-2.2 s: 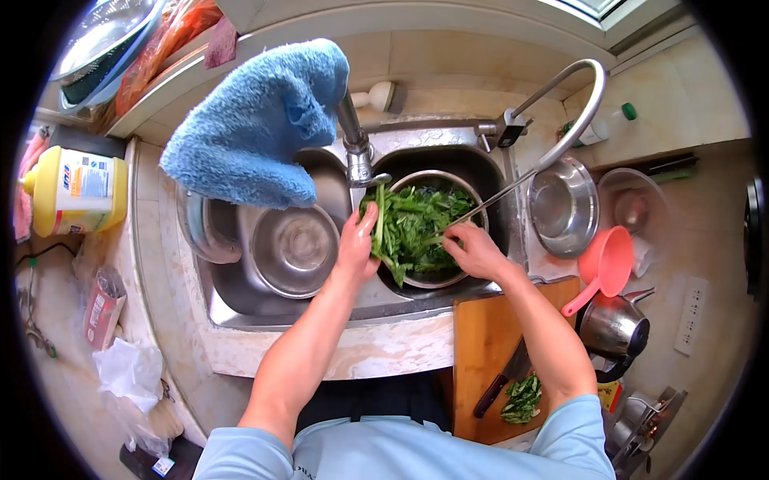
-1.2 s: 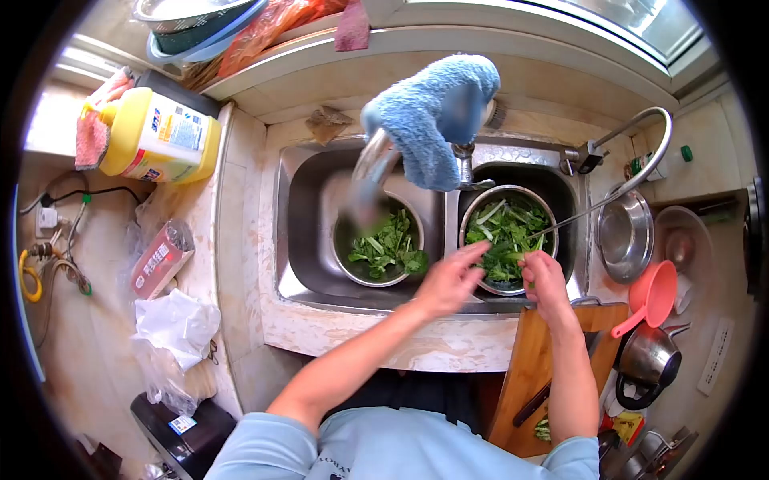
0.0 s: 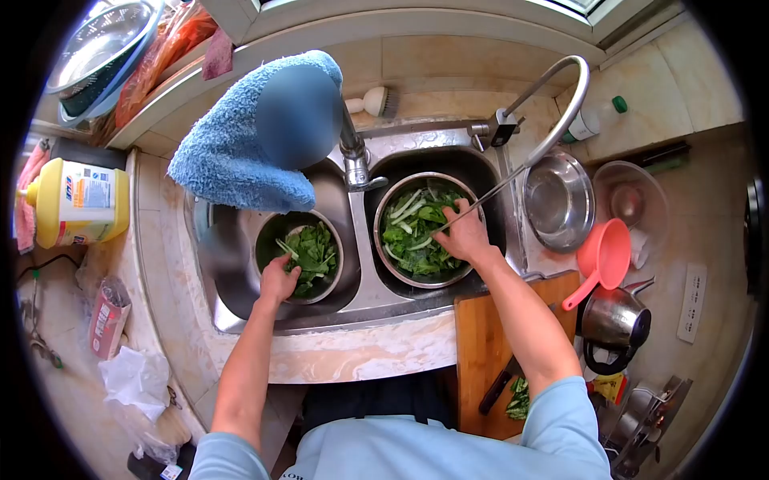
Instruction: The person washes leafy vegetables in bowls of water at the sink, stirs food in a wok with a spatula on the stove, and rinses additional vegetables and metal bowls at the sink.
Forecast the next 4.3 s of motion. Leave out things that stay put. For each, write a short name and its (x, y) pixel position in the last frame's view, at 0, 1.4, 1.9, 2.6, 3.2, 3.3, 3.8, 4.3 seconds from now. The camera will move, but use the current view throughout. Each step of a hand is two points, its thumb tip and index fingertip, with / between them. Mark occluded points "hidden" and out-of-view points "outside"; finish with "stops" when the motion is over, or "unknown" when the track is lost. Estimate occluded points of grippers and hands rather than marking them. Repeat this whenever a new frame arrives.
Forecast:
left hand: (295, 267)/(289, 255) (420, 223)/(420, 209) (437, 224)/(433, 220) (301, 251)/(317, 240) (306, 275)/(287, 277) (314, 273)/(293, 272) (419, 241)/(437, 203) (412, 243)/(417, 209)
right hand: (442, 228)/(446, 210) (451, 233)/(458, 210) (433, 250)/(438, 226) (461, 244)/(470, 226) (438, 244)/(438, 216) (430, 239)/(431, 213) (441, 266)/(437, 214) (443, 249)/(435, 199)

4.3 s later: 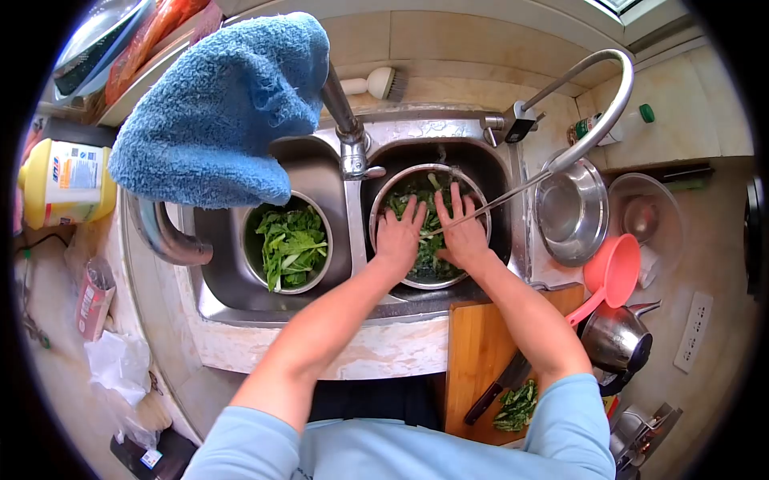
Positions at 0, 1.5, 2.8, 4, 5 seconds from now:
left hand: (410, 239)/(418, 204) (270, 251)/(254, 226) (311, 230)/(325, 240) (270, 250)/(260, 231) (392, 270)/(405, 257)
right hand: (442, 249)/(439, 194) (443, 233)/(444, 219) (375, 254)/(379, 241) (439, 235)/(447, 234) (429, 214)/(432, 202)

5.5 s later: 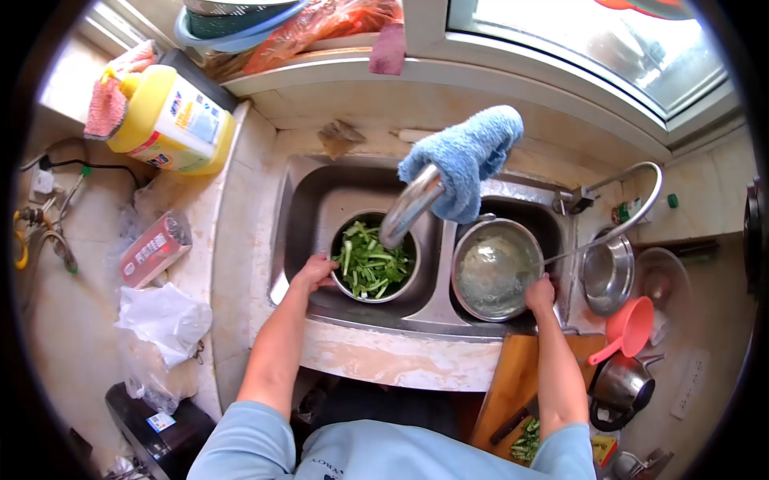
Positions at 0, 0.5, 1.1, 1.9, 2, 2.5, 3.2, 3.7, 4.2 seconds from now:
smaller steel bowl: (374, 257) (342, 247) (280, 278) (237, 267) (239, 267) (233, 260) (258, 265) (270, 269) (266, 268)
large steel bowl: (497, 269) (498, 257) (507, 293) (363, 266) (368, 261) (351, 258) (498, 302) (517, 275) (402, 337)
bunch of leafy greens: (373, 260) (341, 253) (285, 283) (240, 272) (244, 272) (230, 262) (256, 268) (269, 271) (262, 269)
left hand: (338, 265)/(340, 262) (310, 280)/(316, 277) (255, 323)/(264, 318) (223, 320)/(227, 310) (225, 318)/(231, 310) (220, 314)/(223, 306) (238, 317)/(243, 306) (248, 318)/(252, 306) (244, 314)/(247, 304)
right hand: (528, 283)/(536, 279) (521, 290)/(520, 287) (536, 339)/(532, 328) (397, 303)/(395, 304) (399, 299)/(397, 301) (370, 319)/(352, 317) (529, 343)/(528, 331) (515, 332)/(509, 339) (442, 371)/(452, 378)

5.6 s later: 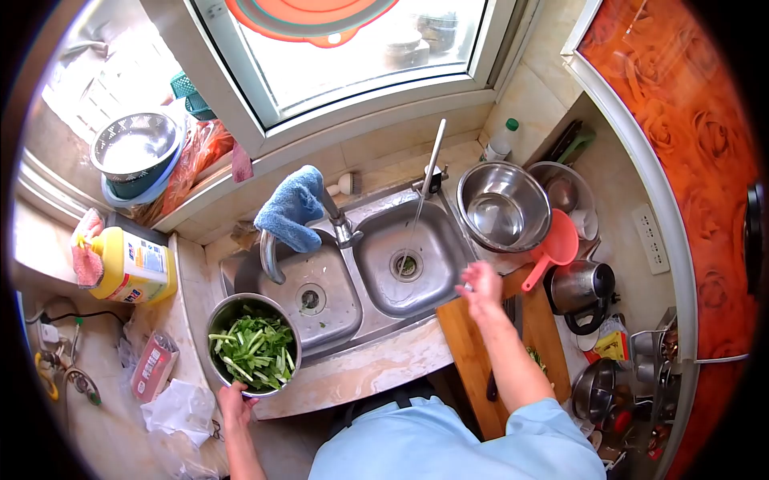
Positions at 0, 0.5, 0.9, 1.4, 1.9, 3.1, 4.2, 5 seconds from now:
smaller steel bowl: (252, 344) (267, 360) (279, 356) (329, 345) (301, 333) (209, 306) (173, 308) (174, 308)
bunch of leafy greens: (255, 349) (270, 366) (282, 363) (331, 351) (308, 331) (201, 315) hidden hidden
left hand: (242, 384)/(245, 377) (255, 400)/(261, 394) (261, 393)/(266, 388) (305, 378)/(310, 375) (332, 328)/(293, 303) (224, 296)/(215, 285) (179, 302)/(178, 264) (187, 300)/(186, 263)
right hand: (478, 258)/(470, 263) (418, 193)/(414, 197) (404, 186)/(410, 187) (361, 351)/(360, 344) (334, 346)/(337, 305) (233, 339)/(192, 310) (197, 344)/(150, 326) (194, 345)/(150, 330)

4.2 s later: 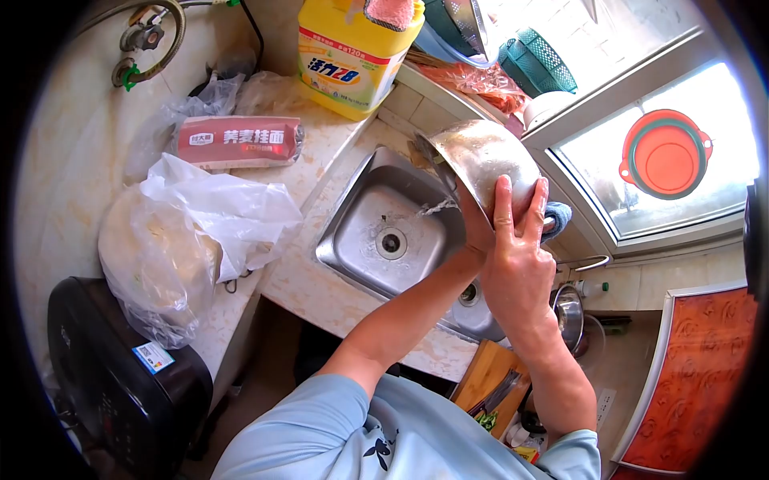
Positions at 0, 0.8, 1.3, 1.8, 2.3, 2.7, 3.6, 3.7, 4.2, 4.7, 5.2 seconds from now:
smaller steel bowl: (483, 178) (482, 179) (486, 176) (479, 172) (480, 169) (479, 169) (488, 171) (484, 178) (492, 191) (459, 184) (468, 168)
left hand: (459, 169)/(502, 157) (474, 180)/(502, 164) (502, 197)/(486, 160) (513, 184)/(474, 150) (513, 178)/(477, 147) (511, 180)/(476, 148) (496, 199)/(469, 173) (482, 205)/(458, 182) (489, 209)/(470, 186) (483, 201)/(452, 172) (496, 182)/(458, 150)
right hand: (505, 239)/(507, 180) (505, 237)/(503, 180) (509, 238)/(505, 179) (507, 231)/(501, 173) (508, 225)/(502, 168) (507, 226)/(500, 169) (509, 239)/(507, 179) (510, 240)/(511, 184) (513, 249)/(520, 197) (490, 244)/(490, 192) (502, 224)/(502, 172)

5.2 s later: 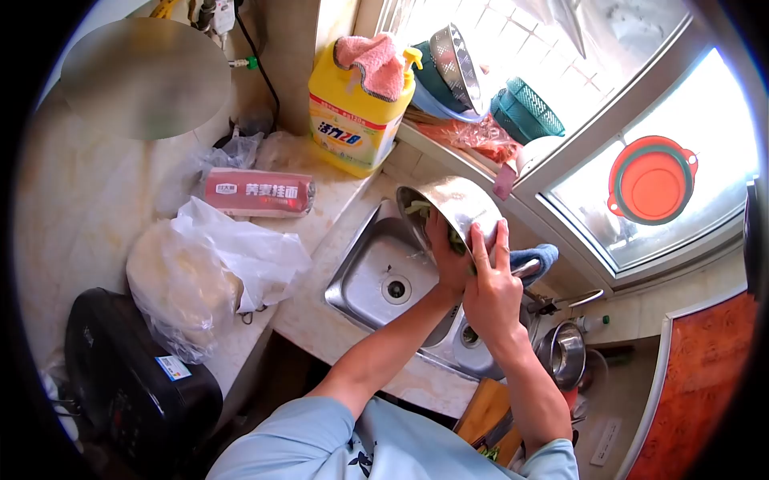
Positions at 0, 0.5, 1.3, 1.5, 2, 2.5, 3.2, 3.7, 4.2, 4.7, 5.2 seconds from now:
smaller steel bowl: (451, 221) (448, 220) (458, 229) (454, 230) (450, 228) (439, 240) (408, 287) (421, 289) (453, 245) (476, 218) (474, 218)
bunch of leafy greens: (435, 226) (438, 228) (442, 232) (443, 233) (435, 232) (429, 241) (413, 292) (427, 297) (452, 256) (477, 239) (477, 241)
left hand: (477, 231)/(445, 205) (457, 227)/(445, 207) (457, 233)/(446, 213) (466, 241)/(449, 215) (484, 241)/(450, 210) (461, 252)/(433, 219) (426, 302)/(427, 278) (423, 302)/(415, 262) (474, 274)/(435, 221) (507, 248)/(463, 192) (509, 244)/(468, 192)
right hand: (479, 268)/(475, 224) (467, 265)/(463, 222) (463, 259)/(472, 225) (467, 265)/(477, 230) (467, 267)/(469, 227) (466, 274)/(468, 232) (442, 312)/(442, 295) (447, 317)/(449, 298) (480, 287)/(484, 246) (510, 281)/(504, 229) (509, 281)/(497, 234)

